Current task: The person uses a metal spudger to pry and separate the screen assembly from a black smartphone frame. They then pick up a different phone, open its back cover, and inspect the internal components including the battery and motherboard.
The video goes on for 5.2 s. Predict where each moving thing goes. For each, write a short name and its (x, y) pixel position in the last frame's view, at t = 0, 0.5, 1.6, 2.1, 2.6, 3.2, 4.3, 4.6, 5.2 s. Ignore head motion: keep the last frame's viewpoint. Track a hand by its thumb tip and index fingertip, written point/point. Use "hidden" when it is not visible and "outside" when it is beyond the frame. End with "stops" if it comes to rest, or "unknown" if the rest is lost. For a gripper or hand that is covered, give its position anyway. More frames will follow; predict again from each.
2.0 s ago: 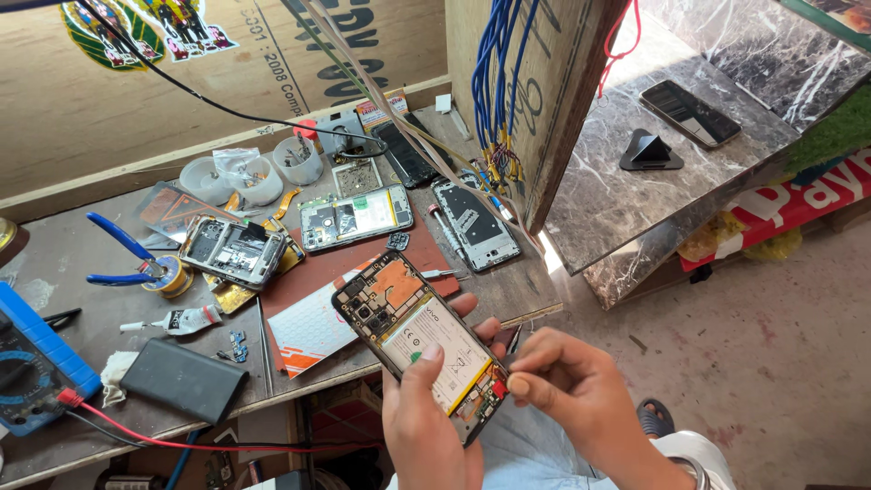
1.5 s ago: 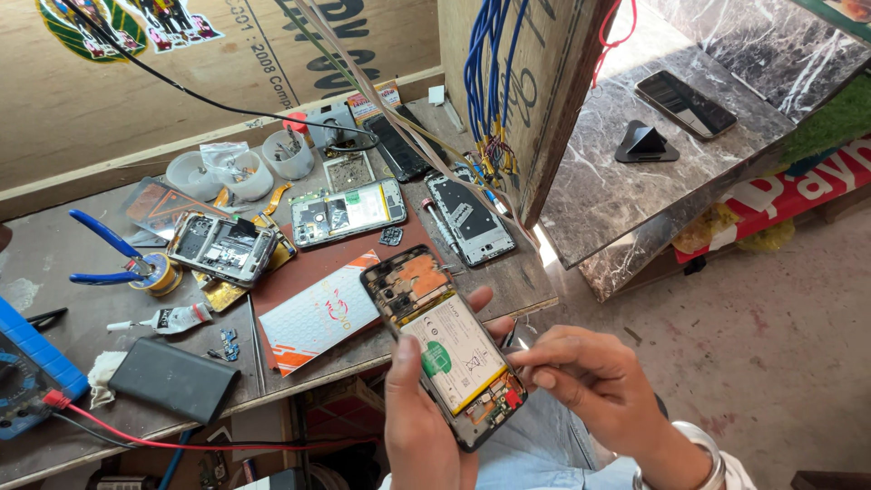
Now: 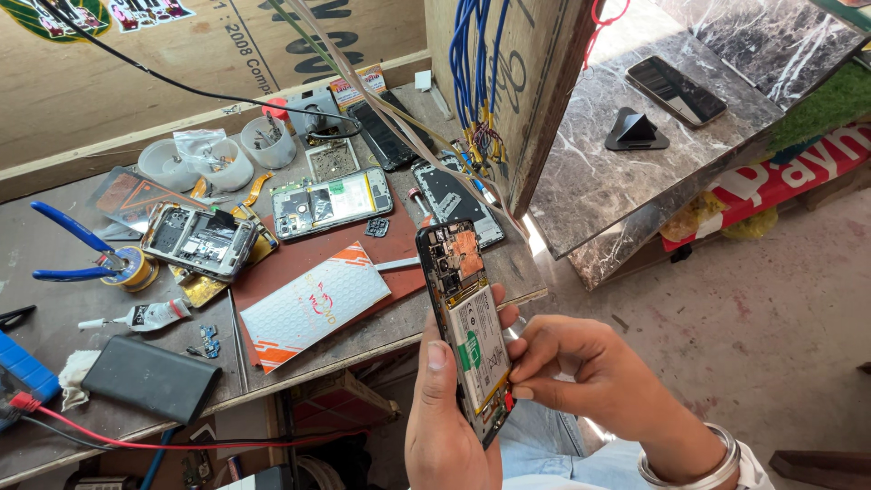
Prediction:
black smartphone with open back and printed screen film: (465, 331) (462, 332) (446, 331) (469, 339) (482, 347) stops
left hand: (424, 346)/(462, 285) (428, 359)/(441, 294) (397, 347)/(436, 287) (416, 346)/(463, 294) (443, 349)/(484, 310) (441, 346)/(482, 298) (511, 369)/(452, 288) (518, 366)/(464, 286) (521, 373)/(465, 288)
right hand: (524, 395)/(524, 379) (518, 388)/(512, 363) (515, 383)/(524, 365) (520, 324)/(518, 300) (513, 314)/(511, 299) (521, 328)/(519, 297) (519, 349)/(498, 316) (522, 350)/(497, 322) (521, 353)/(502, 324)

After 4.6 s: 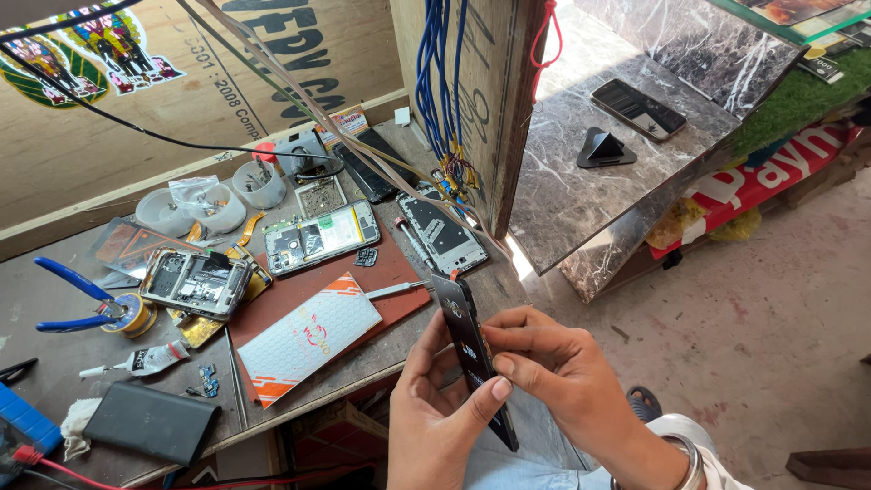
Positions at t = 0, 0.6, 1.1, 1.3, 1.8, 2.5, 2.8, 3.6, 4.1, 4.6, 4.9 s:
left hand: (504, 380)/(450, 307) (507, 386)/(452, 309) (510, 388)/(452, 309) (510, 389)/(452, 310) (510, 389)/(452, 310) (505, 384)/(448, 309) (504, 385)/(446, 310) (506, 385)/(447, 311) (506, 387)/(448, 309) (505, 388)/(425, 308) (440, 349)/(437, 313)
right hand: (508, 364)/(483, 339) (508, 367)/(489, 340) (509, 366)/(491, 340) (508, 366)/(492, 339) (507, 366)/(490, 344) (505, 364)/(486, 341) (503, 362)/(484, 343) (505, 364)/(487, 344) (507, 362)/(486, 340) (492, 356)/(485, 337) (502, 350)/(487, 340)

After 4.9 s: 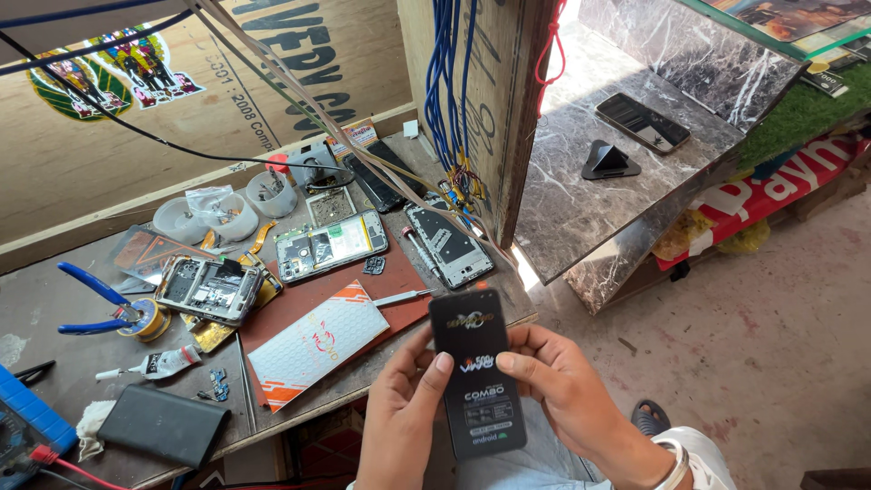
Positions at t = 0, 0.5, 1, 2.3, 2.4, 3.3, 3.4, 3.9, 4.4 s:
black smartphone with open back and printed screen film: (478, 373) (449, 380) (483, 353) (358, 295) stops
flat white and orange box: (318, 344) (318, 344) (320, 338) (349, 309) stops
left hand: (446, 356)/(443, 321) (408, 364)/(421, 342) (320, 357)/(277, 293) (319, 307)/(307, 292) stops
right hand: (508, 358)/(493, 348) (467, 391)/(454, 359) (499, 362)/(486, 331) (365, 297)/(361, 277) (366, 300)/(372, 279) (404, 285)/(409, 281) (402, 287)/(407, 283) stops

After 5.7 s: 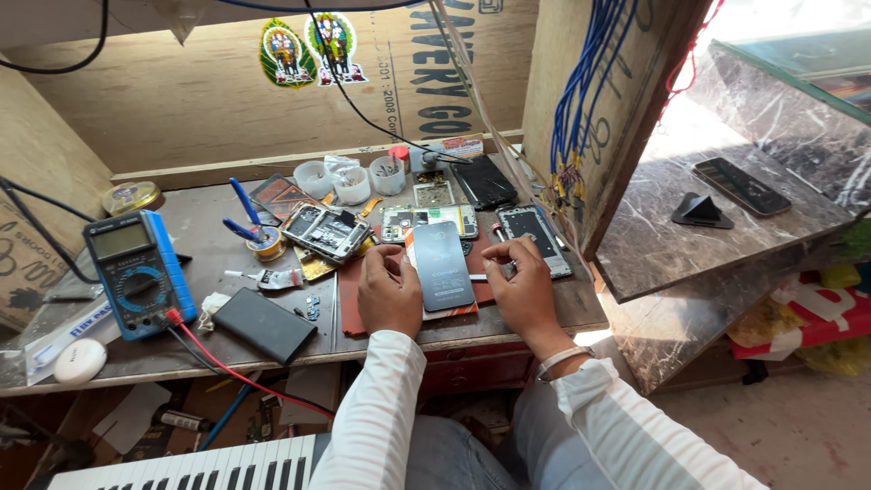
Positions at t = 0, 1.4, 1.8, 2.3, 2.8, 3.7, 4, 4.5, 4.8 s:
left hand: (405, 261)/(396, 254) (402, 265)/(394, 255) (400, 262)/(392, 256) (412, 262)/(404, 257) (413, 264)/(408, 258) (420, 267)/(416, 259) stops

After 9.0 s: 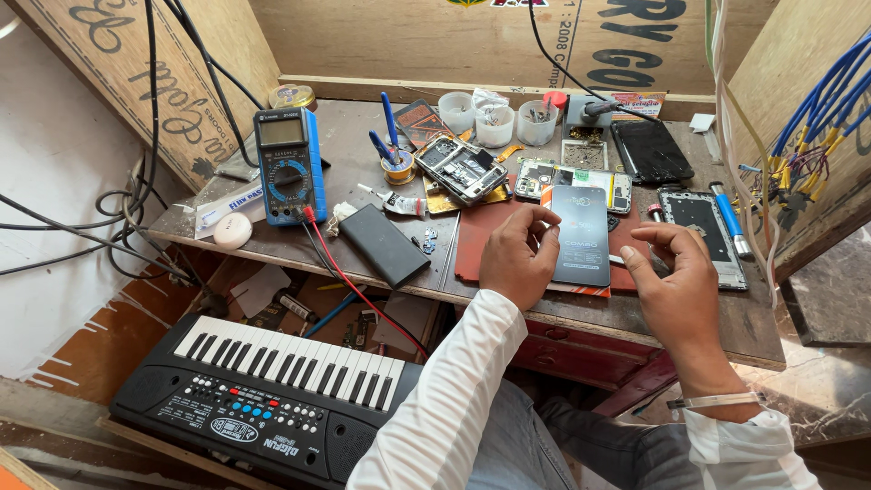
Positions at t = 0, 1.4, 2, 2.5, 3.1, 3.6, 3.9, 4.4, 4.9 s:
left hand: (555, 231)/(555, 224) (551, 230)/(552, 223) (549, 230)/(548, 224) (541, 231)/(540, 227) (541, 232)/(536, 228) (541, 231)/(537, 228) (541, 233)/(537, 229) (543, 232)/(541, 228) (547, 231)/(545, 227)

